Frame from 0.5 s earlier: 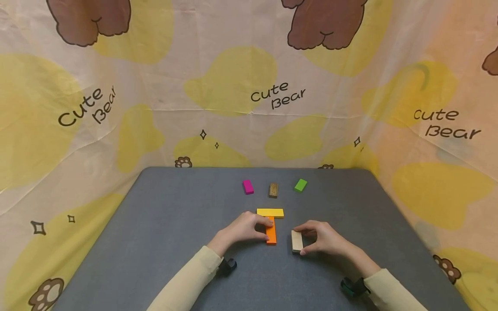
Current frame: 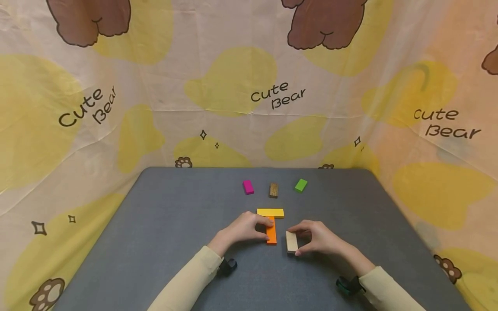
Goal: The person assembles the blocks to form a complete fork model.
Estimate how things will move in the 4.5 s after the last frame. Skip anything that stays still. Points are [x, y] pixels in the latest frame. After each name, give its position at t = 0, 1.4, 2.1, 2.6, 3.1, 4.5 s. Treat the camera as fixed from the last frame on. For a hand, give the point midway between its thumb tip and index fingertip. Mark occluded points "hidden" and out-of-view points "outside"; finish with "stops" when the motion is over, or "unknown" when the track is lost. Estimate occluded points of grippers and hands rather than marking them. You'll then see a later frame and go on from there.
cream wooden block: [292, 242] [278, 251] [275, 254] stops
right hand: [289, 244] [275, 253] [272, 255] stops

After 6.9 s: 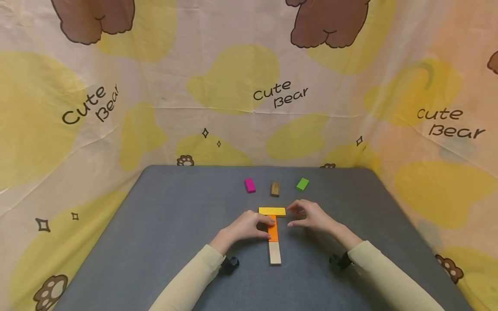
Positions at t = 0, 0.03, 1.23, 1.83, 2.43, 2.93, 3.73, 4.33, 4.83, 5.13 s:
green block: [303, 184] [303, 184] [303, 184] [301, 183] [302, 184] [300, 184] [293, 193] [286, 196] stops
right hand: [285, 219] [286, 218] [305, 186] [302, 185] [302, 186] [300, 187] [291, 195] [285, 198] [283, 200] [283, 201]

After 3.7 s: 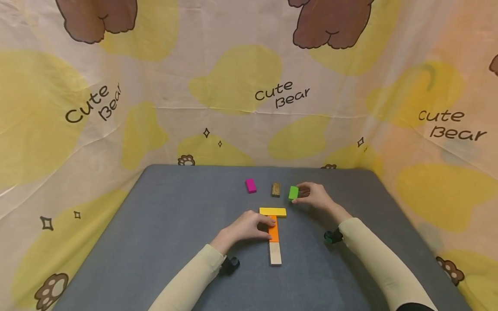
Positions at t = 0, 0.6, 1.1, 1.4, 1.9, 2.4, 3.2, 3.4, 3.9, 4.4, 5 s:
green block: [293, 193] [287, 196] [285, 199] stops
right hand: [292, 195] [286, 198] [284, 200] stops

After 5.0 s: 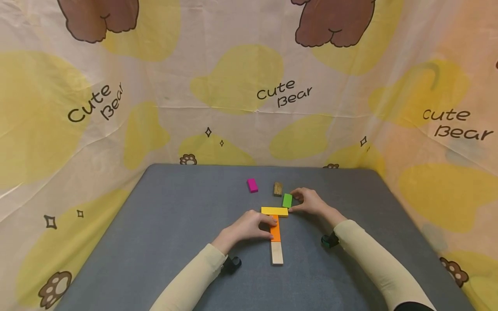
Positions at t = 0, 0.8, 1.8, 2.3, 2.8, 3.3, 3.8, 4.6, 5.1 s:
brown wooden block: [278, 188] [278, 188] [278, 189] [277, 189] [277, 189] [276, 188] [274, 191] [273, 197] [272, 198]
right hand: [287, 203] [284, 190] [276, 189] unknown

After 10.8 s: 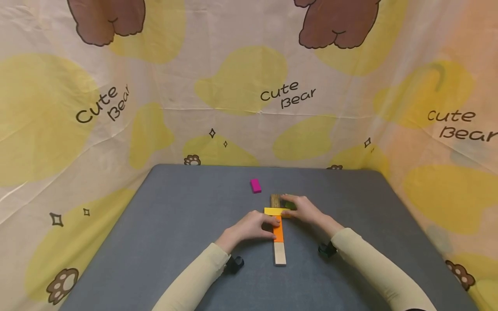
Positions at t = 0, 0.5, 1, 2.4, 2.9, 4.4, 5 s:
magenta block: [256, 186] [256, 186] [256, 186] [256, 185] [257, 185] [263, 193] [264, 197]
left hand: [276, 233] [276, 233] [270, 212] [252, 186] [252, 186] [258, 193] [260, 196]

